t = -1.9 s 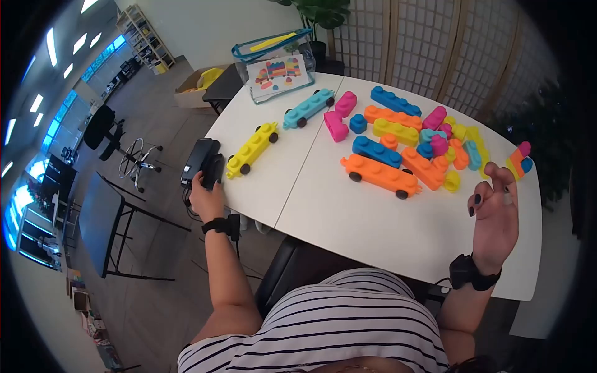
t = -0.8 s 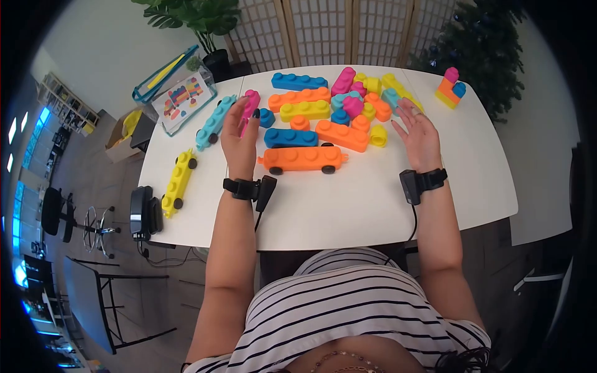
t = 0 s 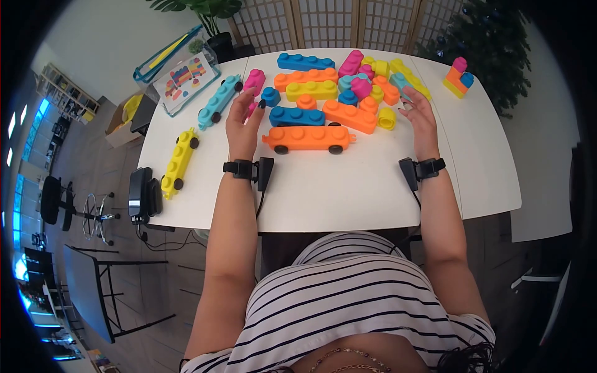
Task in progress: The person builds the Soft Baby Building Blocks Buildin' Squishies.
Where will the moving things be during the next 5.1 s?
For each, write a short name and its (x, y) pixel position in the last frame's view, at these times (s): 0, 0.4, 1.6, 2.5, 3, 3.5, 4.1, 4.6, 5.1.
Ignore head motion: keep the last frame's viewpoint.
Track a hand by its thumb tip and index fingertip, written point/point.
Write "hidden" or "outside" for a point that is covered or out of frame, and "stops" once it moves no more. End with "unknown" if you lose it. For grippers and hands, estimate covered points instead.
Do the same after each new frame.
yellow wheeled car base: (178, 163) (178, 163) (178, 163) (209, 135) (332, 177) (324, 179) stops
left hand: (260, 104)/(253, 86) (261, 104)/(256, 88) (215, 101)/(219, 101) (217, 150)/(204, 125) (325, 188)/(338, 160) (289, 126)/(280, 98) (267, 78)/(252, 62) (281, 97)/(254, 54) (298, 116)/(273, 66)
right hand: (408, 106)/(406, 86) (410, 103)/(404, 85) (427, 98)/(419, 106) (399, 82)/(388, 95) (388, 91)/(383, 84) (378, 88)/(372, 78) (382, 95)/(375, 79) (374, 88)/(365, 54) (363, 93)/(351, 55)

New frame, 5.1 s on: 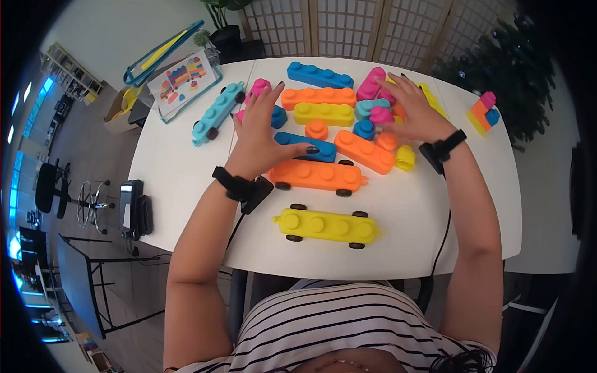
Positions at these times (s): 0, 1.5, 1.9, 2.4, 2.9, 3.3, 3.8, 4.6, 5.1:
yellow wheeled car base: (327, 226) (316, 230) (300, 232) (327, 235) (285, 225) (301, 225) (318, 232) (334, 228) (330, 228)
pink three-stud block: (371, 83) (338, 220) (322, 227) (338, 223) (338, 223) (332, 218) (337, 219) (343, 215) (343, 215)
pink single-stud block: (381, 116) (381, 116) (381, 116) (381, 115) (308, 214) (278, 220) (290, 218) (298, 218) (302, 218)
teal two-stud block: (369, 107) (369, 107) (369, 107) (369, 107) (369, 107) (369, 107) (369, 107) (372, 95) (373, 213)
left hand: (307, 150)/(282, 85) (291, 214)/(304, 172) (303, 238)/(315, 200) (306, 236)/(315, 198) (316, 230)/(305, 175) (283, 232)/(278, 200) (294, 229)/(294, 202) (299, 230)/(297, 203) (301, 231)/(299, 205)
right hand: (384, 126)/(376, 78) (356, 238)/(356, 206) (336, 249)/(330, 211) (382, 124)/(379, 109) (325, 222)/(314, 193) (350, 237)/(336, 203) (344, 235)/(333, 197) (383, 105)/(369, 79) (381, 226)/(367, 199)

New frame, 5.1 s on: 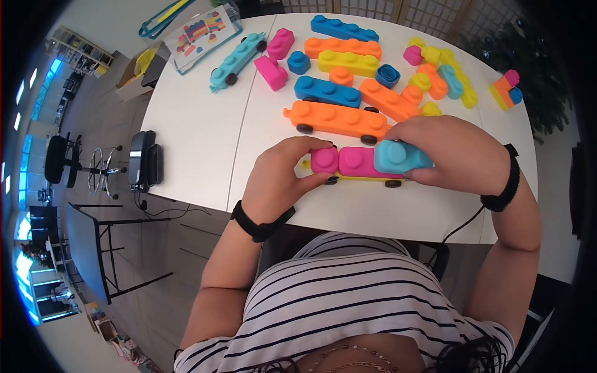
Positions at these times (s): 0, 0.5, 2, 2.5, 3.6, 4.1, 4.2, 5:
yellow wheeled car base: (353, 177) (351, 178) (344, 175) (362, 166) stops
teal two-stud block: (402, 157) (380, 161) (397, 162) stops
yellow single-stud block: (430, 111) (430, 111) (358, 159) stops
orange two-stud block: (433, 81) (433, 81) (433, 81) (433, 81) (433, 81) (431, 77) (431, 77) (444, 112)
left hand: (323, 174)/(323, 144) (328, 173)/(324, 142) (335, 175)/(330, 144) (301, 140)/(294, 100) (326, 90)/(333, 75) stops
right hand: (411, 170)/(397, 139) (392, 178)/(381, 144) (362, 174)/(358, 143) (389, 146)/(377, 88) (454, 85)/(455, 76) (437, 89)/(442, 81) (437, 89)/(441, 77) (461, 133)/(447, 97)

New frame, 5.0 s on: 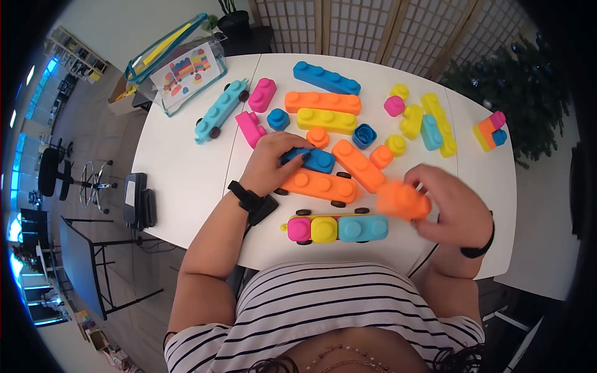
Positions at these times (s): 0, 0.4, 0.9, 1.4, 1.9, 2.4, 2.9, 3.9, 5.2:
yellow wheeled car base: (333, 217) (333, 217) (333, 217) (309, 226) (234, 213) (176, 181) (180, 170) stops
pink three-stud block: (334, 222) (334, 222) (334, 222) (296, 213) (256, 204) (172, 172) (176, 158) stops
pink single-stud block: (298, 228) (298, 228) (298, 228) (298, 228) (217, 216) (164, 205) (160, 191) stops
teal two-stud block: (362, 228) (362, 228) (324, 221) (286, 213) (250, 205) (165, 160) (171, 146) stops
yellow single-stud block: (324, 229) (324, 229) (324, 229) (324, 229) (194, 210) (151, 185) (156, 171) stops
orange two-stud block: (403, 200) (378, 220) (351, 231) (332, 224) (219, 200) (152, 151) (158, 141) stops
teal wheeled car base: (221, 110) (221, 110) (221, 110) (221, 110) (221, 110) (221, 110) (225, 105) (348, 236) (334, 210)
left hand: (301, 156)/(308, 143) (301, 157)/(309, 145) (298, 158)/(309, 146) (268, 227)/(267, 179) (207, 216)/(202, 192) (160, 179)/(143, 169) (227, 128)/(214, 103) (328, 247)/(348, 224) (314, 220)/(340, 195)
right hand: (419, 216)/(411, 182) (399, 235)/(386, 204) (363, 247)/(344, 216) (350, 240)/(332, 199) (353, 242)/(338, 201) (353, 240)/(347, 224) (388, 225)/(381, 203) (431, 219)/(432, 159) (359, 104)/(351, 86)

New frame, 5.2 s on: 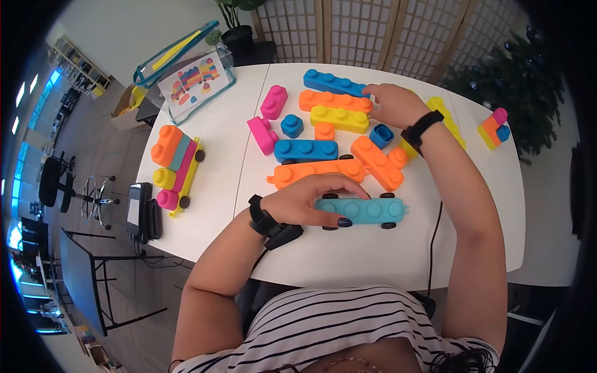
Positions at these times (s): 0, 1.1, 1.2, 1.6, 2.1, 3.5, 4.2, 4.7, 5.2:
orange four-stud block: (336, 102) (370, 203) (364, 205) (361, 209) (355, 201) (353, 197) (326, 195) (323, 197) (325, 189)
yellow three-stud block: (340, 118) (340, 118) (340, 118) (340, 118) (340, 118) (336, 106) (372, 182) (373, 184) (376, 185)
blue single-stud block: (381, 136) (381, 136) (381, 136) (381, 136) (381, 136) (381, 136) (381, 136) (381, 136) (383, 123)
left hand: (339, 222)/(364, 194) (328, 171)/(348, 165) (338, 221)/(359, 182) (338, 228)/(365, 195) (336, 214)/(356, 184) (331, 213)/(354, 180) (337, 208)/(350, 157) (341, 213)/(352, 162) (343, 203)/(350, 154)
right hand: (371, 108)/(363, 91) (422, 207)/(415, 189) (416, 211)/(408, 193) (405, 216)/(394, 195) (380, 216)/(377, 186) (356, 122)/(350, 98) (397, 193)/(380, 167) (391, 186)/(376, 162) (396, 135)/(385, 126)

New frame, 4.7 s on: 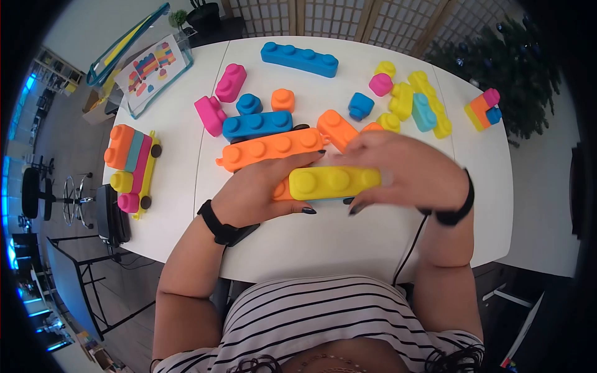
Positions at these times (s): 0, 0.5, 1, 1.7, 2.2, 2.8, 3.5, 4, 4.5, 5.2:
teal wheeled car base: (326, 200) (324, 201) (323, 203) (320, 201) (315, 202) (314, 204) (311, 207) (310, 207) (309, 207) (302, 207)
orange four-stud block: (283, 190) (281, 185) (283, 186) (287, 189) (302, 199) (300, 201) (303, 203) (304, 202) (305, 201) (297, 203)
yellow three-stud block: (336, 182) (339, 184) (339, 184) (334, 181) (333, 181) (331, 182) (331, 182) (328, 180) (329, 180) (324, 179)
blue single-stud block: (360, 105) (354, 101) (282, 181) (266, 179) (276, 187) stops
pink two-stud block: (230, 82) (230, 82) (230, 82) (230, 82) (230, 82) (230, 82) (225, 90) (223, 96) (217, 102) (161, 122)
pink two-stud block: (210, 115) (210, 115) (210, 115) (210, 115) (210, 115) (211, 125) (214, 138) (199, 157) (196, 156) (137, 182)
left hand: (304, 209)/(315, 150) (303, 201)/(310, 143) (277, 201)/(273, 159) (254, 190)/(254, 163) (260, 207)/(267, 162) (222, 106)/(226, 83) (210, 125)/(223, 107) (205, 134)/(224, 95) (201, 134)/(215, 98) (137, 175)/(138, 114)
right hand: (362, 179)/(343, 150) (370, 116)/(356, 104) (355, 245)/(311, 180) (351, 195)/(334, 165) (346, 194)/(329, 168) (345, 199)/(322, 166) (346, 196)/(324, 167) (351, 192)/(323, 162) (350, 193)/(323, 162) (344, 192)/(319, 163)

